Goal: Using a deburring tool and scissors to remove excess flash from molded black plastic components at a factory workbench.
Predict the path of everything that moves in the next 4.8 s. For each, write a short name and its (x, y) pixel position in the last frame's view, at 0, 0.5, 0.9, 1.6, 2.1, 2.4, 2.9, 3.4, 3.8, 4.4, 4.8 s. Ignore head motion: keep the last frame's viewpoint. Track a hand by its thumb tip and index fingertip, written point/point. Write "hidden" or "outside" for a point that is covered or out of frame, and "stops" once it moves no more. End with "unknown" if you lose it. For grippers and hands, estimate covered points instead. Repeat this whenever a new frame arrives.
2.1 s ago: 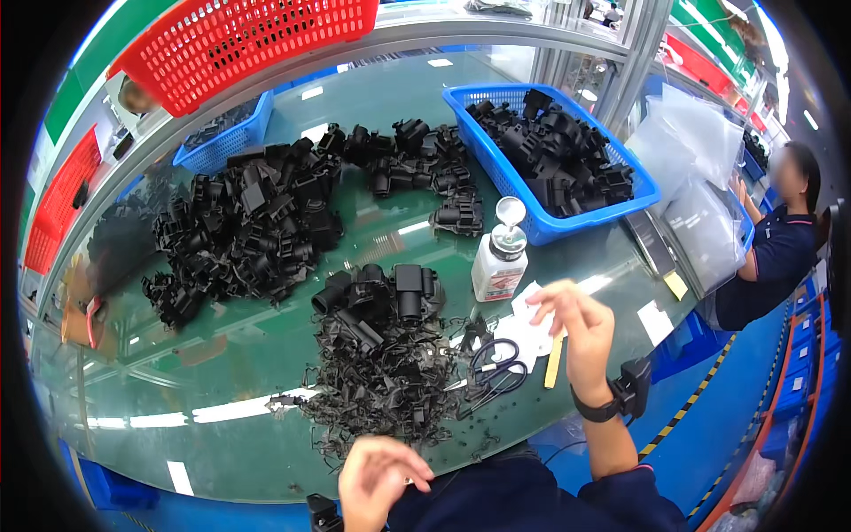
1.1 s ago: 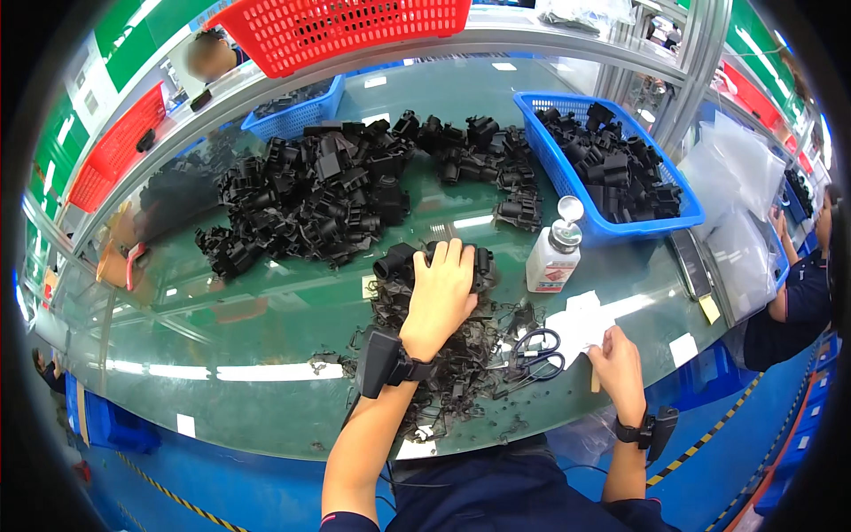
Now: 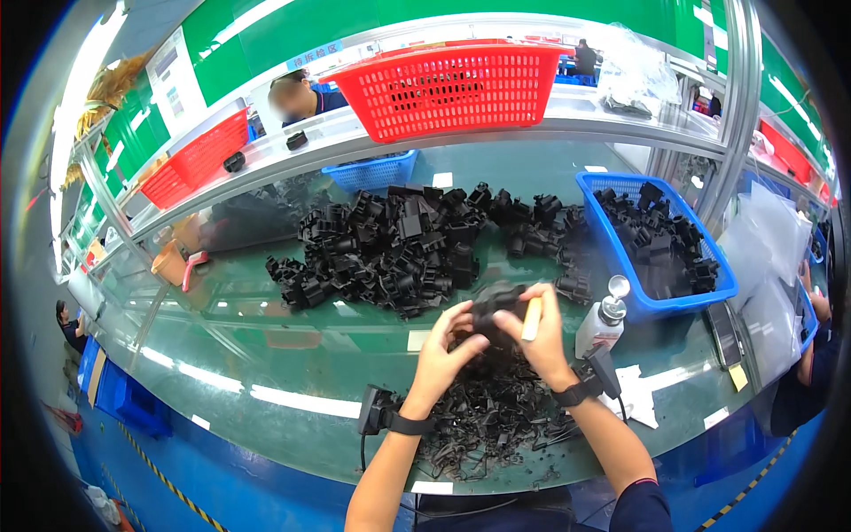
wooden-handled deburring tool: (532, 318) (663, 305) (594, 316) (566, 328) (547, 347) (543, 351) (541, 353) (541, 354) (612, 312) (542, 353) (547, 346)
black molded plastic housing: (497, 315) (637, 266) (549, 305) (474, 336) (469, 335) (471, 337) (470, 336) (470, 335) (476, 363) (474, 372) (469, 350)
black molded plastic housing: hidden (462, 319) (433, 321) (420, 311) stops
left hand: (483, 338)/(475, 309) (465, 334)/(456, 297) (440, 328)/(434, 310) (480, 353)/(463, 324) (453, 344)/(463, 321) (465, 352)/(461, 322) (467, 350)/(464, 323) (469, 349)/(465, 323) (461, 349)/(472, 348) (467, 350)/(472, 344) (460, 343)/(465, 320)
right hand: (496, 317)/(525, 298) (650, 273)/(662, 269) (560, 302)/(582, 292) (589, 313)/(531, 314) (514, 338)/(515, 326) (508, 341)/(511, 331) (509, 344)/(511, 334) (507, 343)/(511, 333) (601, 284)/(604, 278) (503, 358)/(502, 352) (509, 347)/(511, 339)

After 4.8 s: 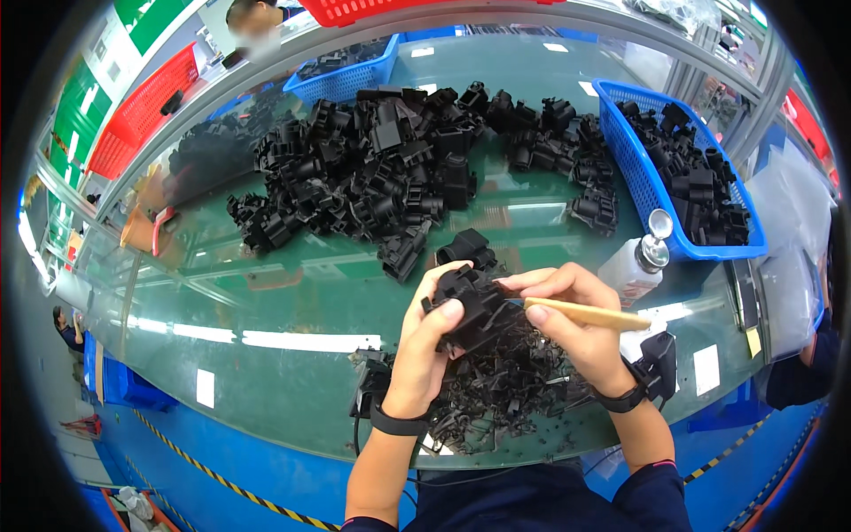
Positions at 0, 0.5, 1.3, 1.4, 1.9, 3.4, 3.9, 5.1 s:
wooden-handled deburring tool: (582, 313) (569, 320) (607, 292) (593, 297) (564, 312) (541, 338) (569, 314) (532, 369)
black molded plastic housing: (472, 309) (463, 307) (469, 298) (468, 297) (458, 303) (455, 299) (458, 301) (462, 304)
left hand: (461, 303)/(464, 262) (448, 297)/(456, 257) (466, 301)/(461, 256) (461, 299)/(452, 248) (466, 306)/(466, 260) (476, 297)/(459, 272) (452, 286)/(448, 268) (464, 284)/(465, 297)
right hand: (529, 309)/(532, 298) (517, 317)/(519, 309) (561, 272)/(562, 265) (546, 286)/(547, 279) (513, 318)/(514, 313) (500, 323)/(505, 312) (519, 309)/(521, 298) (504, 334)/(494, 322)

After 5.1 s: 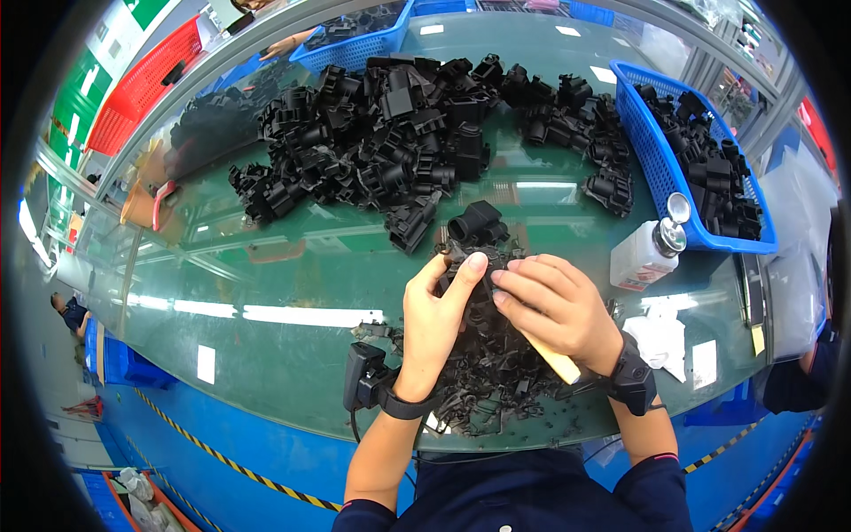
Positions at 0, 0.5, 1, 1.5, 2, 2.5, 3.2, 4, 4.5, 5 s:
wooden-handled deburring tool: (545, 348) (601, 278) (565, 307) (558, 331) (607, 282) (565, 336) (647, 252) (585, 324) (647, 245) (613, 269)
black molded plastic housing: (475, 277) (480, 286) (485, 282) (484, 280) (490, 273) (490, 279) (505, 280) (499, 280) (504, 271) (498, 276)
left hand: (478, 256)/(477, 271) (489, 257)/(488, 274) (487, 260)/(480, 276) (503, 270)/(500, 271) (506, 285)/(494, 258) (509, 293)/(492, 253) (473, 268)/(491, 254) (499, 301)/(487, 244) (490, 301)/(479, 241) (485, 312)/(475, 247)
right hand: (518, 310)/(508, 297) (554, 262)/(555, 252) (520, 297)/(523, 283) (523, 290)/(521, 278) (556, 268)/(557, 256) (533, 286)/(536, 277) (615, 237)/(611, 229) (538, 288)/(543, 282) (607, 225)/(600, 223) (566, 257)/(562, 247)

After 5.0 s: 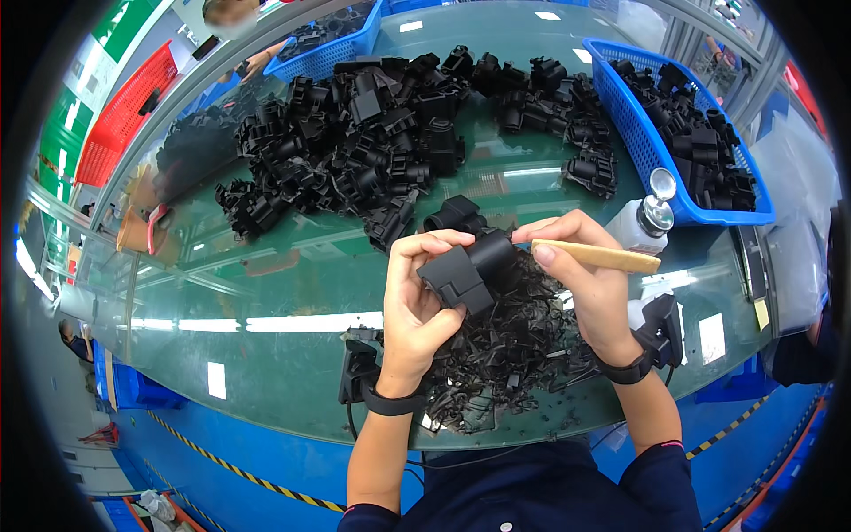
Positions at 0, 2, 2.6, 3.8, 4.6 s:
wooden-handled deburring tool: (590, 255) (580, 290) (635, 249) (580, 281) (589, 266)
black molded plastic housing: (471, 273) (476, 280) (474, 271) (495, 280) (477, 276)
left hand: (462, 310)/(444, 246) (501, 313)/(475, 249) (450, 297)/(466, 242) (510, 307)/(485, 244) (472, 282)/(461, 246)
right hand: (539, 248)/(534, 237) (522, 268)/(531, 257) (594, 217)/(596, 210) (528, 255)/(531, 250) (528, 260)/(530, 249)

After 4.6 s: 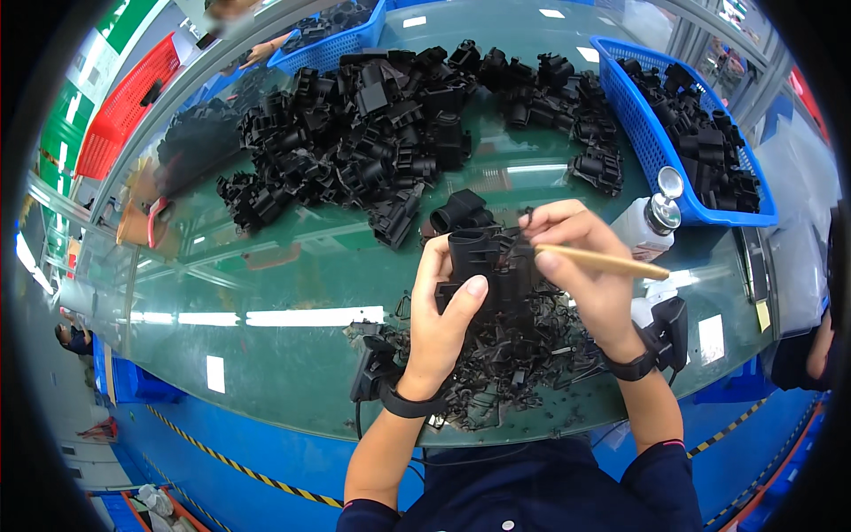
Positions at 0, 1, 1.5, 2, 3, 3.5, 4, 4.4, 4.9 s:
wooden-handled deburring tool: (600, 262) (590, 244) (582, 271) (592, 255) (613, 245) (580, 291) (560, 333) (636, 231) (606, 294)
black molded plastic housing: (487, 270) (483, 269) (470, 268) (478, 269) (443, 261) (447, 266) (448, 265) (434, 262) (447, 264)
left hand: (481, 276)/(470, 240) (485, 278)/(468, 236) (481, 283)/(458, 232) (481, 276)/(471, 235) (423, 253)/(430, 219) (474, 283)/(418, 216) (482, 282)/(419, 218) (420, 256)/(430, 221) (407, 263)/(466, 219)
right hand: (539, 255)/(541, 243) (544, 239)/(541, 234) (521, 278)/(521, 265) (545, 241)/(546, 237) (564, 234)/(564, 225) (519, 287)/(522, 274) (514, 287)/(515, 276) (597, 210)/(592, 206) (542, 261)/(524, 243)

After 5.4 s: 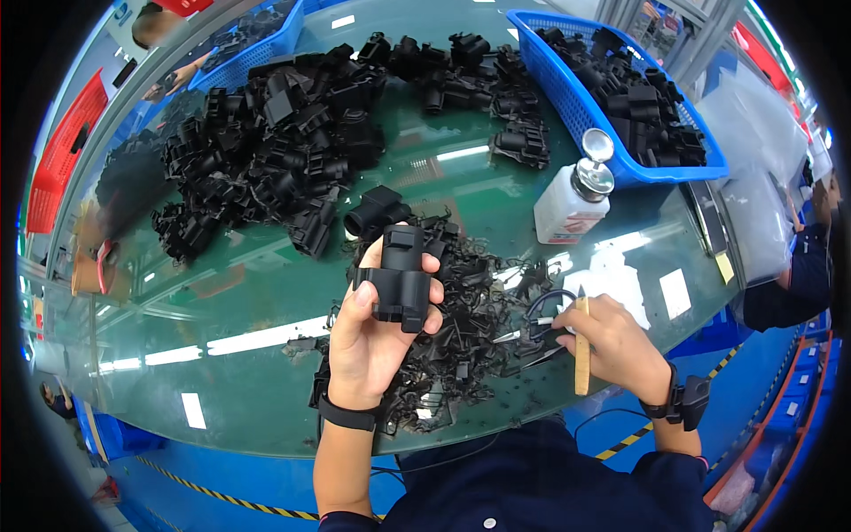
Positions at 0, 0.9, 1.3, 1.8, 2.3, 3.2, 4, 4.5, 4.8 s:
wooden-handled deburring tool: (582, 343) (613, 344) (569, 361) (569, 354) (575, 354) (605, 331) (549, 273) (552, 292) (552, 290)
dark-handled scissors: (545, 327) (588, 330) (527, 334) (526, 330) (530, 331) (561, 315) hidden hidden hidden
black molded plastic housing: (398, 278) (419, 284) (435, 287) (441, 294) (446, 301) (450, 300) (431, 289) stops
left hand: (360, 285)/(400, 232) (393, 286)/(419, 241) (403, 286)/(437, 253) (404, 287)/(448, 256) (414, 294)/(454, 258) (443, 308)/(445, 252) (435, 328)/(429, 248) (427, 319)/(423, 247) (431, 318)/(423, 247)
right hand: (567, 341)/(567, 327) (595, 346)/(606, 323) (531, 360)/(537, 312) (533, 357)/(535, 308) (544, 357)/(541, 307) (578, 321)/(592, 297) (496, 253)/(492, 226) (481, 282)/(484, 264) (483, 284)/(486, 268)

